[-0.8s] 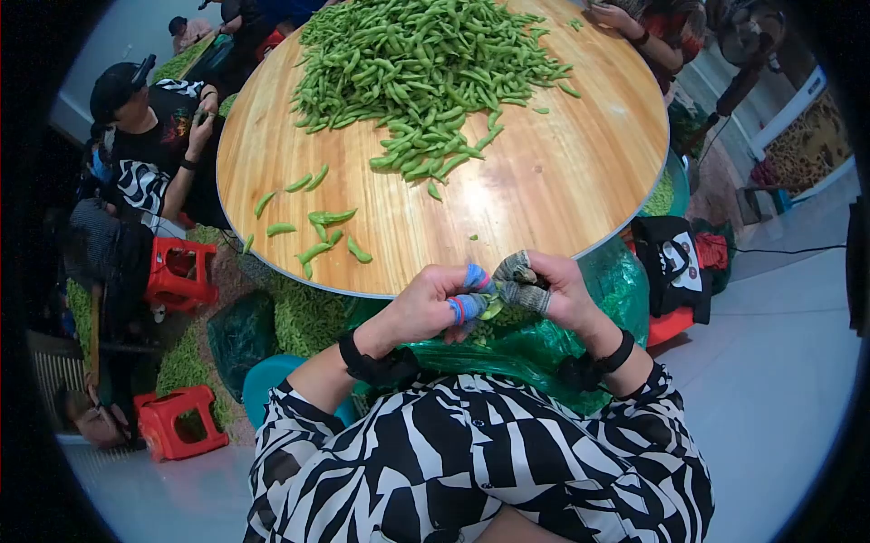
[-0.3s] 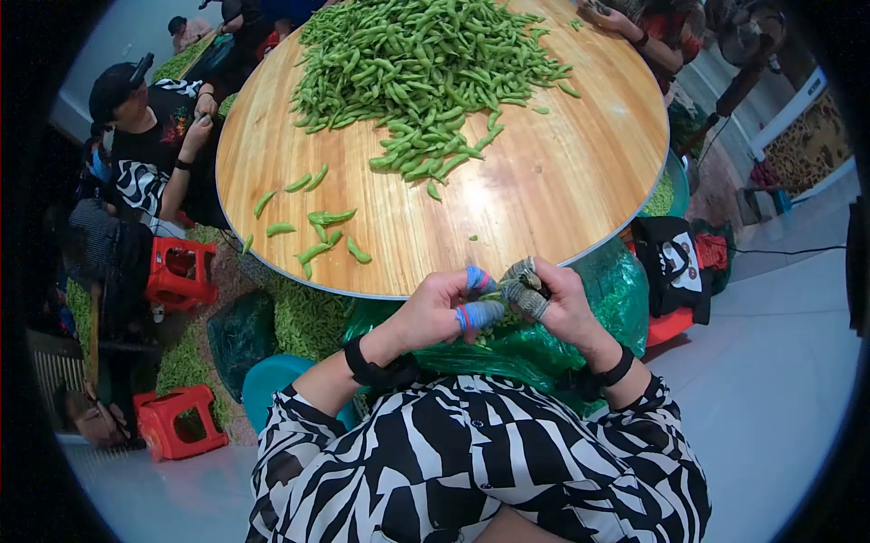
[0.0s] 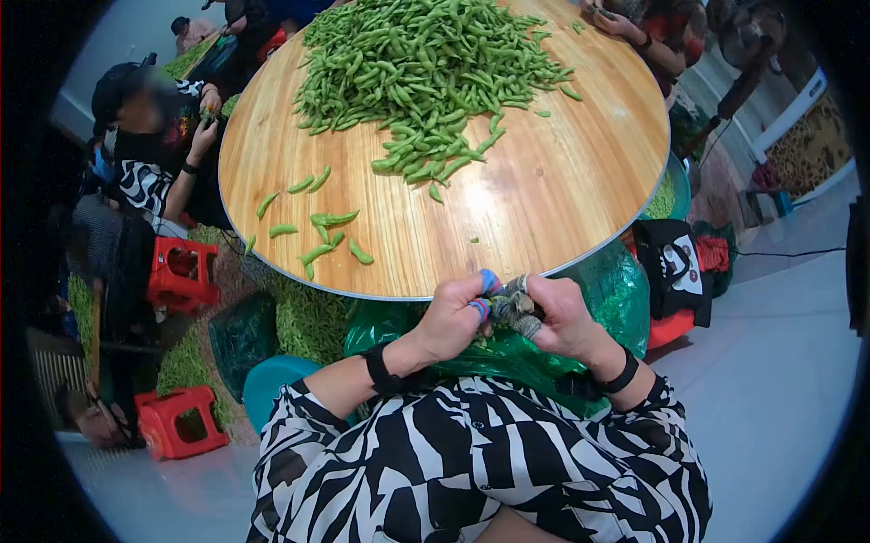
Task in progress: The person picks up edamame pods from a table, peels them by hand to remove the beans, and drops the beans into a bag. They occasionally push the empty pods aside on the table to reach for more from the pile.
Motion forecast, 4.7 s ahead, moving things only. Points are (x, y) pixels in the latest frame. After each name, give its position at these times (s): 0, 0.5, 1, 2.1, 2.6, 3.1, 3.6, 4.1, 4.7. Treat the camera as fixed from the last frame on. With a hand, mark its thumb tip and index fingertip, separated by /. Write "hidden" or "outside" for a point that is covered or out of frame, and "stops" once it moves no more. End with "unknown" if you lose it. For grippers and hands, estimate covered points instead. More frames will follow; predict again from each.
green edamame pod: (435, 193) (435, 193) (439, 181) (474, 254) (495, 258) (499, 278) (493, 303) hidden hidden
green edamame pod: hidden hidden hidden hidden hidden hidden hidden (397, 165) (377, 185)
small tool with pale handle: hidden hidden (547, 348) (518, 344) (528, 338) hidden hidden hidden hidden
left hand: (485, 311)/(502, 302) (420, 291)/(422, 280) (431, 198)/(423, 187) (467, 264)/(457, 248) (484, 264)/(468, 246) (481, 274)/(479, 255) (487, 308)/(485, 293) (392, 165)/(380, 162) (368, 190)/(362, 184)
right hand: (513, 314)/(523, 303) (516, 323)/(507, 303) (512, 290)/(496, 266) (490, 270)/(470, 246) (504, 270)/(489, 250) (502, 295)/(497, 271) (509, 313)/(508, 296) (513, 324)/(498, 308) (499, 302)/(481, 269)

